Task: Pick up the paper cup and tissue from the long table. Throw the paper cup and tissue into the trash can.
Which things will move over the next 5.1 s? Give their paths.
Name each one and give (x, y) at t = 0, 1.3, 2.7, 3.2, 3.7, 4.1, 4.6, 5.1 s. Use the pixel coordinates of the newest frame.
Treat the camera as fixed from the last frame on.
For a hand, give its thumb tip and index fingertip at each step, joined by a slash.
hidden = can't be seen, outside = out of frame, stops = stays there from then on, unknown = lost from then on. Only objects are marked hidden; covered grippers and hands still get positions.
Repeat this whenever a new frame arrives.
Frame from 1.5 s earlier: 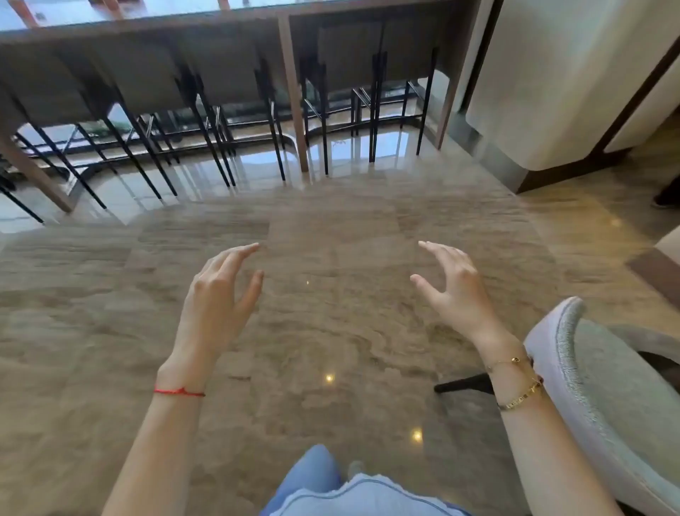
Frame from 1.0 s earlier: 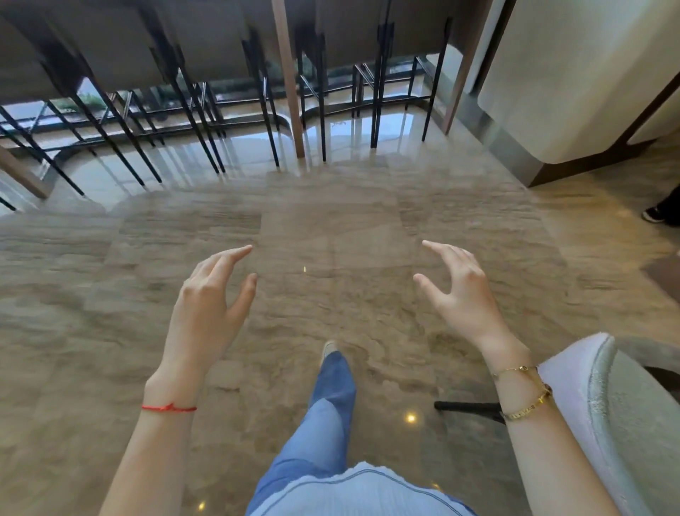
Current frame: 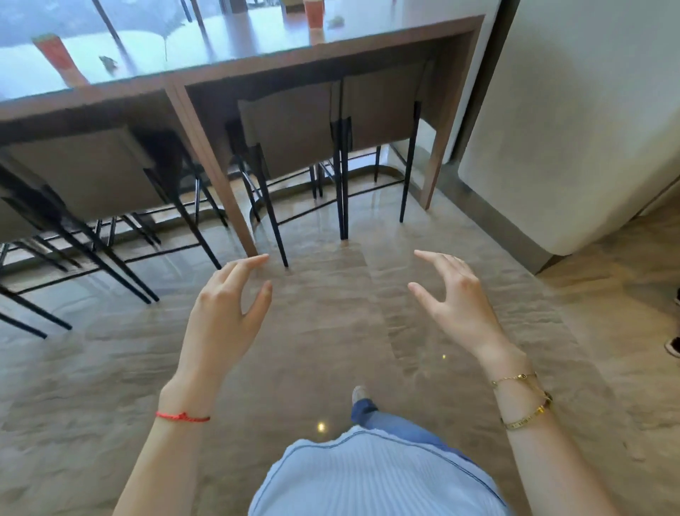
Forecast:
red paper cup: (314, 13) (314, 13) (291, 14) (231, 69) (172, 181) (73, 302) outside hidden
crumpled white tissue: (336, 21) (336, 21) (318, 16) (252, 54) (164, 135) (32, 240) outside hidden
left hand: (269, 287)/(266, 258) (311, 10)/outside (305, 17)/(285, 7) (252, 66)/(227, 65) (194, 170)/(177, 174) (96, 273)/(76, 293) outside unknown
right hand: (411, 284)/(416, 253) (357, 10)/(358, 1) (322, 14)/(321, 10) (252, 47)/(248, 45) (163, 133)/(155, 131) (36, 241)/(20, 243) outside unknown

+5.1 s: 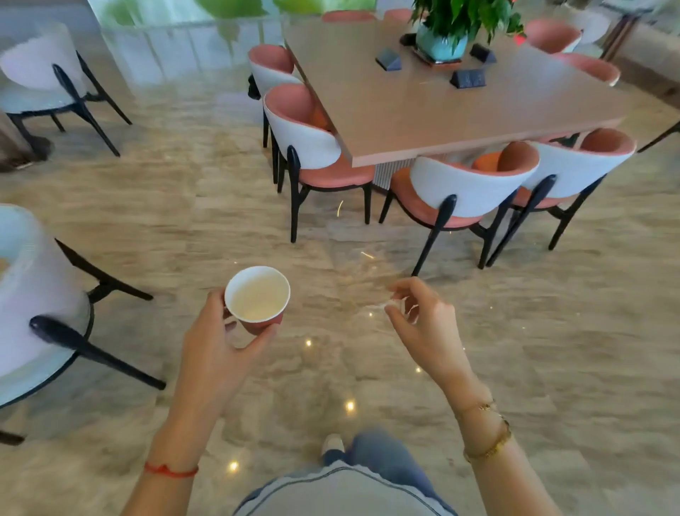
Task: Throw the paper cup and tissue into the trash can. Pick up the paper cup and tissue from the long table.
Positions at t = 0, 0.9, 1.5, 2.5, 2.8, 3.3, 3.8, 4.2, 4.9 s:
red paper cup: (257, 299) (201, 77) (160, 17) outside outside outside outside outside hidden
crumpled white tissue: (393, 306) (274, 85) (219, 30) outside outside outside outside (258, 1) hidden
left hand: (280, 327)/(244, 291) (218, 92)/(194, 78) (173, 31)/(155, 17) outside outside outside outside outside outside
right hand: (391, 307)/(390, 295) (276, 89)/(272, 81) (221, 34)/(218, 28) outside outside outside outside (266, 1)/(268, 3) outside

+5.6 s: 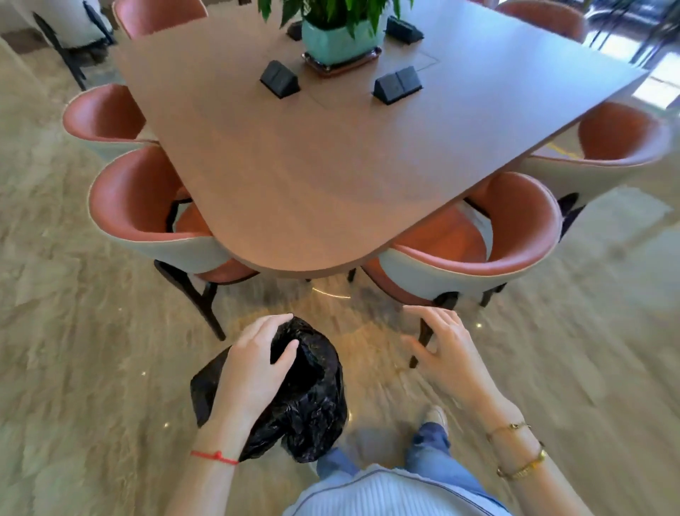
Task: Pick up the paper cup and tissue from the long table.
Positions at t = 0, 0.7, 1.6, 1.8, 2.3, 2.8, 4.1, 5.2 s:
left hand: (294, 341)/(292, 315) (644, 252)/(645, 229) outside outside outside outside outside outside
right hand: (403, 337)/(404, 309) outside outside outside outside outside outside outside

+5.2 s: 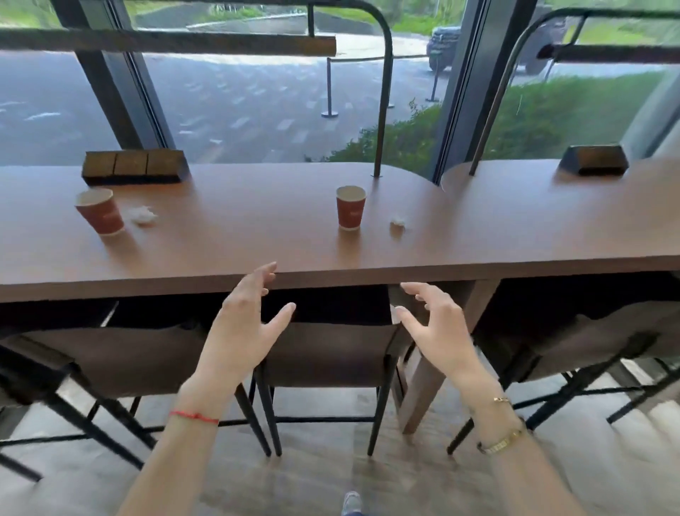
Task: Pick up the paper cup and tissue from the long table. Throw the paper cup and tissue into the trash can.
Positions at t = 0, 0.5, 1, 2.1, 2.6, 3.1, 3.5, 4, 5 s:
red paper cup: (351, 207) (351, 207) (351, 206) (189, 459) hidden hidden hidden hidden hidden
crumpled white tissue: (397, 226) (397, 226) (398, 217) (292, 342) outside hidden hidden hidden hidden
left hand: (293, 306)/(275, 263) (354, 218)/(324, 182) (358, 215)/(335, 186) (244, 455)/(172, 469) unknown
right hand: (397, 311)/(401, 287) (402, 213)/(408, 207) (394, 214)/(396, 218) (284, 349)/(277, 346) outside unknown

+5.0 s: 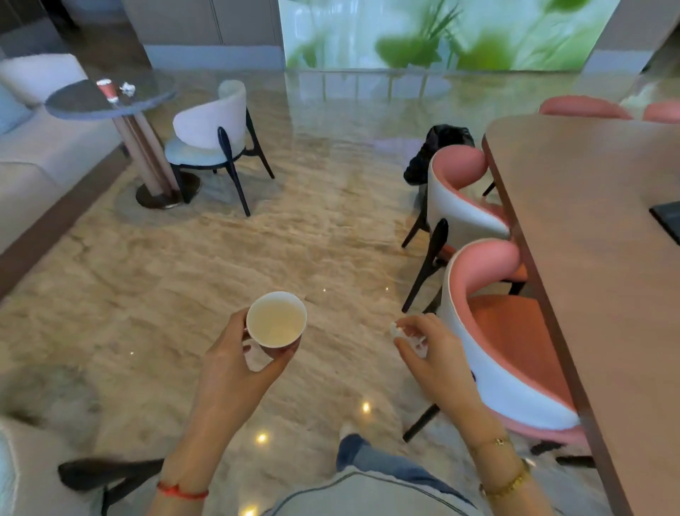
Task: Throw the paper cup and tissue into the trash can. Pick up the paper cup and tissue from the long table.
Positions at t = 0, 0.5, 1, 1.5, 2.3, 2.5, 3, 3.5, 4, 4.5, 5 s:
red paper cup: (276, 323) (277, 143) (286, 62) (325, 39) (397, 25) (417, 32) (457, 60) (460, 64) (460, 64) hidden hidden
crumpled white tissue: (408, 336) (360, 183) (346, 112) (367, 84) (422, 59) (437, 62) (467, 84) (458, 82) hidden hidden hidden
left hand: (296, 350)/(266, 312) (289, 173)/(270, 157) (294, 91)/(285, 78) (328, 63)/(322, 51) (396, 45)/(398, 33) (415, 48)/(417, 41) (455, 72)/(455, 70) (462, 73)/(465, 72) (460, 49)/(465, 47) (454, 45)/(460, 42) (442, 55)/(451, 54)
right hand: (397, 341)/(396, 329) (349, 180)/(349, 173) (339, 109)/(339, 104) (362, 80)/(363, 77) (420, 56)/(421, 56) (436, 60)/(437, 61) (467, 81)/(466, 83) (479, 79)/(484, 82) (482, 64)/(490, 64) (469, 58)/(477, 57) (424, 70)/(432, 69)

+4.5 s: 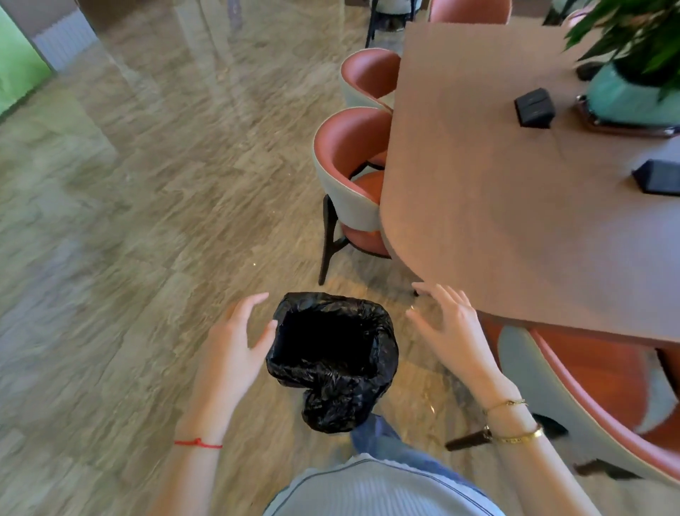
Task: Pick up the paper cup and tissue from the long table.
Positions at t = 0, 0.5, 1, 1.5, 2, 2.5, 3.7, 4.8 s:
left hand: (276, 321)/(270, 295) (474, 432)/(484, 396) outside outside unknown
right hand: (409, 311)/(414, 285) outside outside unknown

